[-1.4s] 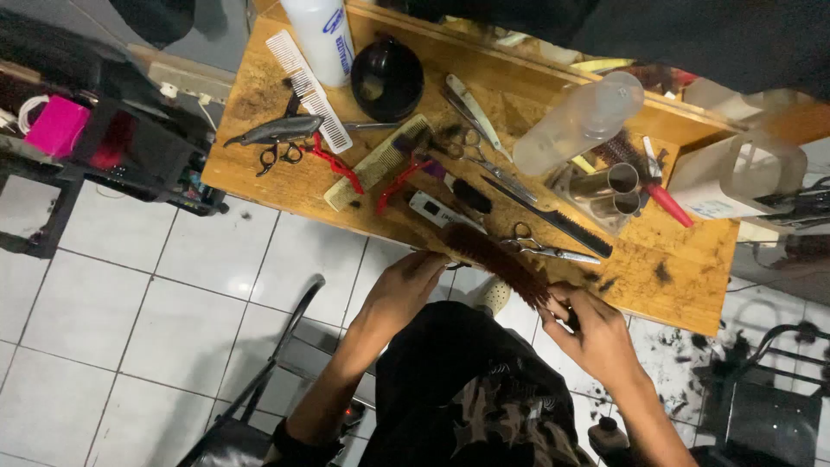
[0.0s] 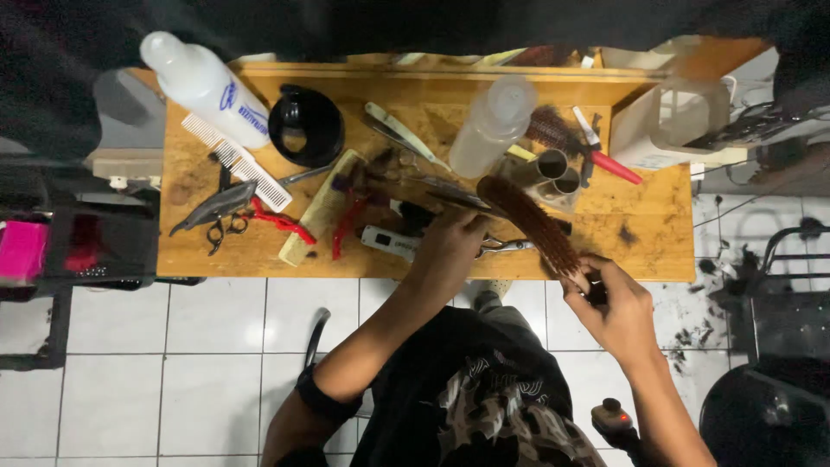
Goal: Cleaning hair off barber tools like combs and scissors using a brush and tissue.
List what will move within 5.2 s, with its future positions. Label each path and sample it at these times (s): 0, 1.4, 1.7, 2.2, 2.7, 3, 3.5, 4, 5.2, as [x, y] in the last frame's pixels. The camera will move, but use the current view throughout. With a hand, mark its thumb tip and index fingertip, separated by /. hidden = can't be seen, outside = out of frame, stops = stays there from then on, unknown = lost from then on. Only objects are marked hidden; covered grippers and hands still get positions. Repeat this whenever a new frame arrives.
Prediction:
wooden-handled bristle brush: [538, 233] [605, 250] [619, 252] [690, 282] [709, 318] [821, 350] outside [820, 267] [682, 271]
black tail comb: [499, 211] [525, 219] [545, 219] [633, 245] [725, 296] [772, 314] outside [776, 261] [521, 239]
left hand: [478, 237]/[496, 209] [488, 228]/[496, 213] [517, 229]/[525, 213] [584, 255]/[600, 233] [680, 300]/[679, 283] [732, 314]/[734, 305] outside [712, 282]/[706, 261] [470, 258]/[476, 239]
right hand: [568, 285]/[586, 260] [631, 300]/[647, 279] [640, 305]/[659, 288] [699, 334]/[676, 334] [714, 367]/[725, 370] [800, 393]/[817, 388] outside [800, 319]/[812, 320] [643, 322]/[656, 330]

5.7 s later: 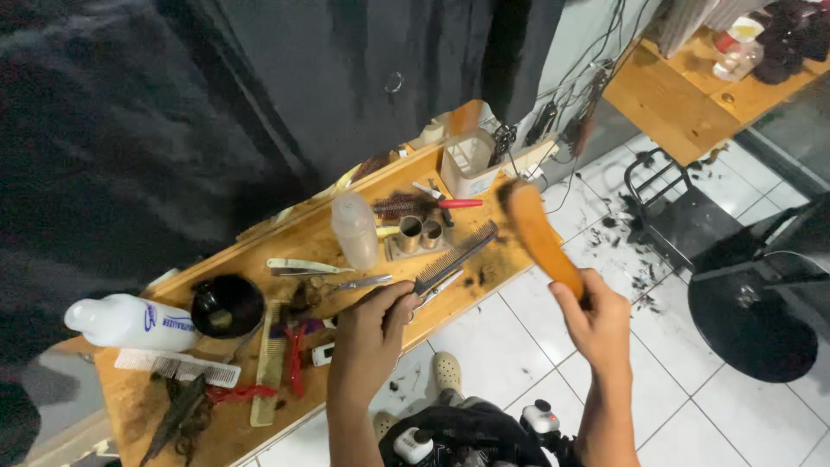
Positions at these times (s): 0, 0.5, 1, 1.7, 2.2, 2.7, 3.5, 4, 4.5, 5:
wooden-handled bristle brush: [545, 244] [527, 233] [499, 248] [554, 220] [555, 225] [566, 207] [461, 297] [467, 296] [462, 297] [479, 275]
black tail comb: [441, 270] [448, 255] [451, 261] [445, 258] [438, 256] [433, 262] [462, 250] [462, 251] [462, 253] [431, 240]
left hand: [411, 299]/[408, 286] [424, 281]/[422, 266] [434, 281]/[432, 265] [419, 285]/[415, 266] [414, 287]/[411, 263] [410, 292]/[406, 274] [418, 298]/[412, 277] [412, 296]/[408, 293] [415, 296]/[405, 279] [400, 295]/[404, 267]
right hand: [546, 290]/[559, 287] [535, 284]/[546, 272] [514, 298]/[524, 283] [561, 267]/[570, 274] [562, 270]/[563, 276] [563, 260]/[563, 269] [488, 333]/[496, 309] [502, 323]/[512, 301] [502, 322]/[513, 297] [516, 314]/[520, 270]

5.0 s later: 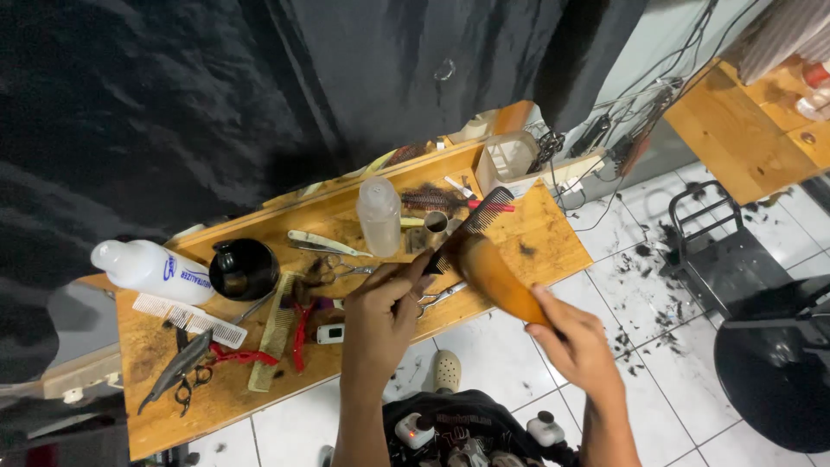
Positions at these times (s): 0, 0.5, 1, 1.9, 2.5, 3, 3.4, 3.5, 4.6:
wooden-handled bristle brush: [499, 280] [487, 265] [468, 272] [497, 264] [494, 260] [501, 262] [504, 272] [509, 260] [542, 251]
black tail comb: [456, 237] [464, 270] [456, 222] [466, 280] [447, 261] [451, 279] [434, 269] [441, 277] [463, 271]
left hand: [417, 287]/[425, 260] [432, 294]/[444, 278] [407, 281]/[415, 247] [432, 297]/[449, 274] [404, 294]/[424, 259] [416, 298]/[431, 276] [390, 298]/[403, 281] [404, 302]/[417, 281] [415, 304]/[435, 275]
right hand: [531, 326]/[543, 283] [507, 317]/[518, 275] [494, 322]/[506, 282] [512, 313]/[531, 278] [513, 307]/[531, 273] [512, 309]/[530, 276] [512, 316]/[527, 284] [518, 309]/[536, 276] [541, 301]/[567, 271]

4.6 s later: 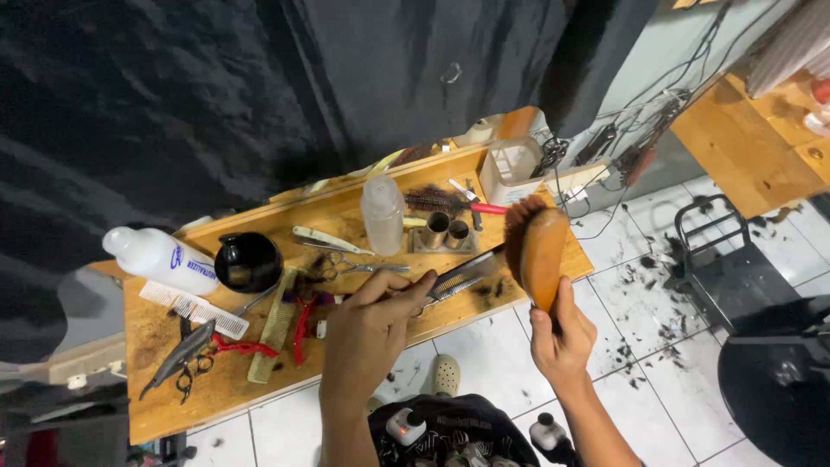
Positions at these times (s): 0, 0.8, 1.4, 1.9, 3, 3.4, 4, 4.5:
wooden-handled bristle brush: [542, 258] [496, 274] [524, 260] [537, 258] [548, 261] [553, 254] [579, 236] [552, 240]
black tail comb: [460, 271] [474, 277] [452, 273] [467, 282] [473, 288] [487, 301] [485, 310] [492, 317]
left hand: [411, 301]/[432, 274] [436, 305]/[457, 285] [423, 295]/[449, 264] [434, 303]/[458, 280] [427, 313]/[455, 287] [431, 326]/[464, 301] [425, 331]/[457, 308] [459, 325]/[470, 283]
right hand: [538, 308]/[566, 279] [499, 325]/[520, 290] [515, 309]/[541, 278] [526, 307]/[553, 276] [543, 311]/[569, 280] [548, 309]/[569, 279] [565, 296]/[591, 261] [544, 306]/[540, 317]

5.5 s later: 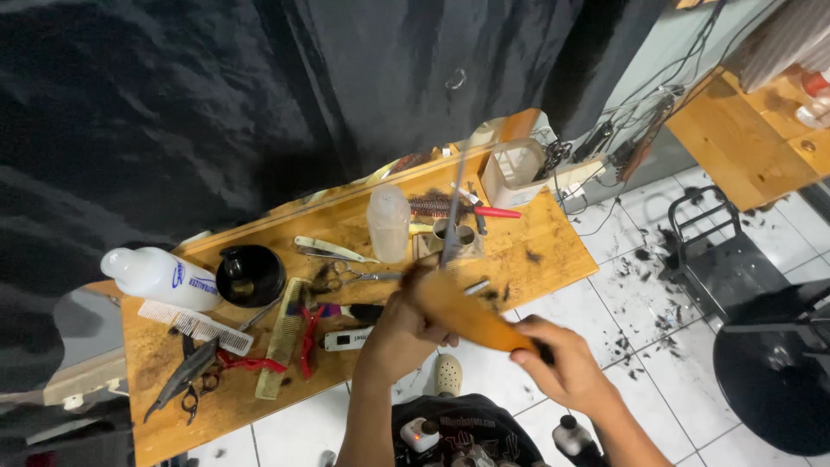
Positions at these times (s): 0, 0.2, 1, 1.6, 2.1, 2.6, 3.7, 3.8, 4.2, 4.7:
wooden-handled bristle brush: [469, 318] [490, 282] [618, 234] [534, 260] [471, 299] [543, 254] [590, 228] [584, 223] [573, 205] [553, 205]
black tail comb: [447, 246] [476, 283] [481, 306] [483, 282] [483, 273] [458, 275] [477, 228] [489, 218] [507, 159] [513, 134]
left hand: [455, 316]/[456, 305] [472, 331]/[473, 300] [441, 317]/[451, 349] [438, 307]/[453, 285] [443, 303]/[452, 294] [432, 295]/[443, 281] [477, 232]/[473, 222] [494, 217]/[491, 208] [504, 155]/[503, 147] [518, 129]/[514, 120]
right hand: [529, 347]/[539, 328] [534, 342]/[525, 307] [600, 308]/[620, 270] [563, 322]/[568, 290] [510, 349]/[506, 323] [564, 321]/[569, 285] [589, 276]/[604, 245] [586, 271]/[601, 240] [582, 253]/[591, 227] [570, 250]/[574, 224]

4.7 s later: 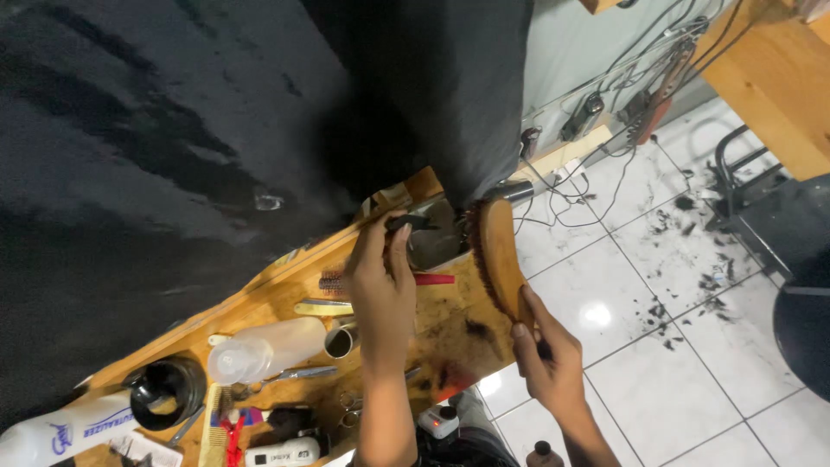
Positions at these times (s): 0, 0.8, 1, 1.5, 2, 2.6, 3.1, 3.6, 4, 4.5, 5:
wooden-handled bristle brush: [501, 266] [497, 272] [499, 272] [504, 275] [481, 285] [409, 376] outside outside [176, 461] [158, 457] [186, 451]
black tail comb: [407, 222] [413, 201] [410, 201] [409, 200] [428, 213] [428, 213] [428, 213] [428, 213] hidden hidden hidden
left hand: [403, 227]/[399, 212] [412, 205]/[409, 202] [409, 204]/[404, 207] [408, 208]/[399, 203] [422, 280]/[413, 259] outside outside outside outside outside outside
right hand: [520, 328]/[528, 288] [517, 334]/[526, 295] [516, 336]/[529, 294] [519, 338]/[533, 296] [498, 352]/[512, 308] [436, 443]/[439, 404] outside outside outside/[211, 449] outside/[192, 443] outside/[221, 447]

